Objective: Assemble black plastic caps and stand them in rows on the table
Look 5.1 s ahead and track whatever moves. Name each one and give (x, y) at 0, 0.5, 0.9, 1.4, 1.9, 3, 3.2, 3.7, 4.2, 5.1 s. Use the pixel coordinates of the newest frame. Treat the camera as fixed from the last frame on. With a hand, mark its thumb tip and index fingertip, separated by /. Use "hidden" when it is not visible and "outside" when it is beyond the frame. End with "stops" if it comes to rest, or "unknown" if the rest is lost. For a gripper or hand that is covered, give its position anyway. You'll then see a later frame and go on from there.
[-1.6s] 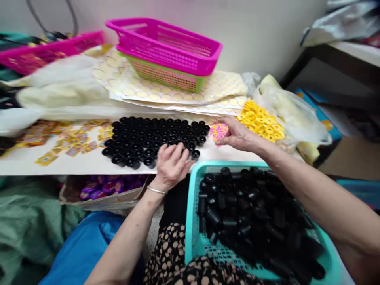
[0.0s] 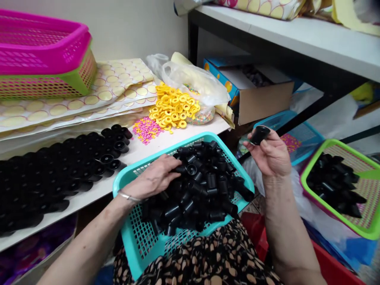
black plastic cap: (259, 135) (207, 174) (205, 174) (204, 174) (206, 172) (188, 186) (162, 189) (98, 190) hidden hidden
black plastic insert: hidden (176, 170) (178, 177) (187, 185) (191, 183) hidden hidden hidden hidden hidden
black plastic cap: hidden hidden hidden hidden hidden hidden hidden hidden (234, 190) (240, 183)
left hand: (179, 174)/(182, 171) (183, 178)/(182, 165) (189, 185)/(185, 172) (200, 195)/(201, 182) (204, 195)/(205, 183) (192, 204)/(182, 174) (153, 204)/(144, 177) (108, 186)/(98, 181) (157, 193)/(162, 184) (216, 218)/(219, 213)
right hand: (259, 142)/(258, 132) (210, 180)/(204, 169) (207, 182)/(205, 167) (207, 182)/(206, 166) (207, 176)/(209, 161) (194, 187)/(188, 181) (185, 198)/(179, 182) (229, 201)/(229, 191) (228, 193)/(227, 188) (236, 190)/(238, 176)

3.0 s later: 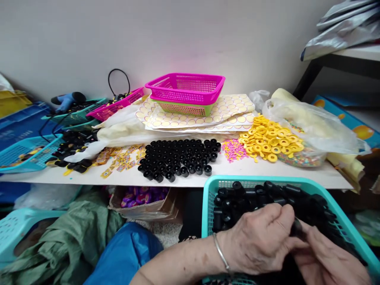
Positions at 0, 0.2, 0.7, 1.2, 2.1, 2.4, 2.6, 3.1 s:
black plastic cap: (296, 227) (264, 211) (196, 177) hidden hidden hidden hidden hidden
black plastic cap: hidden hidden hidden outside outside outside outside (339, 266)
black plastic insert: hidden hidden hidden hidden hidden (322, 278) (305, 249) (279, 217)
left hand: (311, 253)/(300, 211) (259, 220)/(258, 192) (202, 177)/(197, 170) (251, 210)/(258, 204) outside outside (305, 260)/(319, 254) (302, 237)/(290, 226)
right hand: (302, 234)/(286, 220) (288, 237)/(274, 214) outside/(357, 281) (350, 282)/(348, 273) outside outside outside (331, 273)/(326, 250)

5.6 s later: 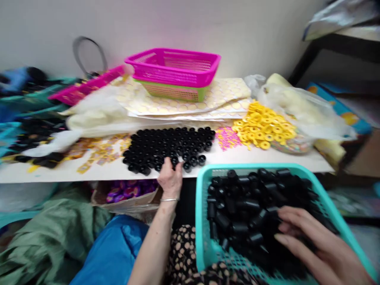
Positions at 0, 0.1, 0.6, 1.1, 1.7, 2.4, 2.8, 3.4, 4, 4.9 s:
black plastic cap: (175, 162) (172, 164) (192, 170) (192, 170) (192, 170) (192, 170) (192, 170) (192, 170) (192, 170) hidden
black plastic insert: hidden hidden (220, 191) (237, 196) (241, 195) (263, 206) (263, 210) hidden hidden hidden
black plastic cap: hidden hidden hidden (273, 203) (275, 198) (293, 197) (286, 199) (266, 200) (180, 179) (179, 164)
left hand: (180, 163)/(172, 161) (182, 163)/(173, 162) (231, 201)/(224, 181) (251, 212)/(243, 192) (254, 205)/(249, 188) (281, 222)/(277, 203) (281, 226)/(279, 206) (273, 207)/(269, 202) (188, 178)/(181, 172) (185, 164)/(176, 161)
right hand: (283, 240)/(280, 220) (304, 227)/(301, 217) (275, 205)/(264, 190) (271, 208)/(265, 192) (267, 202)/(267, 191) (297, 206)/(290, 180) (286, 207)/(282, 183) (265, 210)/(260, 193) (237, 181)/(238, 173) (194, 159)/(197, 160)

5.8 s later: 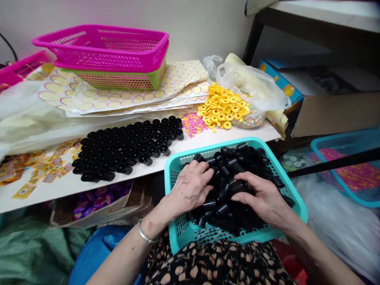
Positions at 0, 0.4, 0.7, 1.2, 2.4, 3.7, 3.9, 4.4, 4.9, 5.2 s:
black plastic cap: (239, 187) (247, 180) (237, 179) (238, 174) (229, 172) (136, 175) (138, 170) hidden hidden hidden
black plastic insert: hidden hidden (206, 169) (173, 170) (211, 180) hidden hidden hidden hidden hidden
black plastic cap: hidden hidden hidden hidden hidden hidden hidden (203, 156) (203, 178) (203, 177)
black plastic insert: hidden hidden hidden hidden hidden hidden hidden (145, 189) (176, 178) (182, 177)
left hand: (209, 186)/(213, 178) (214, 180)/(217, 175) (206, 170)/(206, 162) (179, 157)/(182, 162) (217, 186)/(218, 182) (144, 173)/(138, 170) (145, 167)/(140, 166) (141, 172)/(147, 175) (178, 172)/(182, 173) (183, 170)/(187, 173)
right hand: (233, 194)/(232, 182) (248, 189)/(244, 171) (236, 188)/(234, 174) (236, 183)/(235, 170) (230, 177)/(227, 169) (230, 180)/(228, 169) (226, 176)/(224, 170) (195, 160)/(196, 150) (212, 178)/(207, 165) (212, 182)/(209, 168)

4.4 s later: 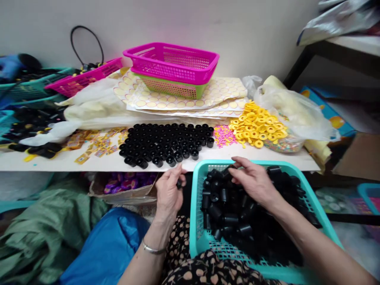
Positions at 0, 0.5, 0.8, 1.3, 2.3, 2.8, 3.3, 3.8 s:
black plastic cap: (235, 167) (239, 188) (238, 188) (221, 191) hidden hidden hidden hidden
black plastic insert: (179, 183) (213, 181) (218, 182) hidden hidden hidden hidden hidden
left hand: (179, 167)/(181, 171) (218, 176)/(218, 177) (222, 175)/(222, 179) (226, 194)/(227, 181) (156, 170)/(133, 166) (156, 167)/(124, 159) (151, 160)/(122, 150) unknown
right hand: (228, 169)/(228, 159) (249, 190)/(243, 177) (247, 195)/(245, 180) (229, 202)/(224, 189) (223, 197)/(223, 185) (171, 175)/(164, 150) (161, 169)/(160, 147) (236, 147)/(244, 138)

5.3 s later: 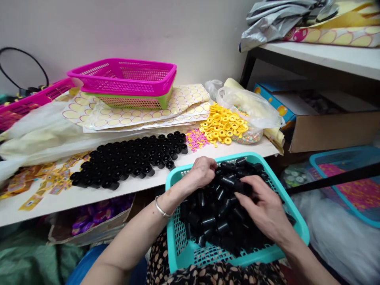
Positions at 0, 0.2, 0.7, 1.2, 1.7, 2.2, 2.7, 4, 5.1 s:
black plastic cap: (243, 188) (267, 191) (256, 193) (251, 194) (243, 194) (242, 194) (219, 192) hidden hidden
left hand: (210, 173)/(217, 172) (210, 178)/(217, 178) (220, 192)/(218, 190) (228, 172)/(225, 173) (230, 182)/(221, 179) (229, 186)/(223, 175) (212, 190)/(221, 193) (163, 185)/(161, 183) (207, 197)/(203, 185)
right hand: (240, 192)/(237, 183) (263, 196)/(266, 183) (257, 197)/(256, 185) (249, 204)/(253, 187) (243, 202)/(244, 187) (241, 204)/(243, 186) (218, 202)/(218, 179) (214, 189)/(210, 174) (218, 190)/(220, 175)

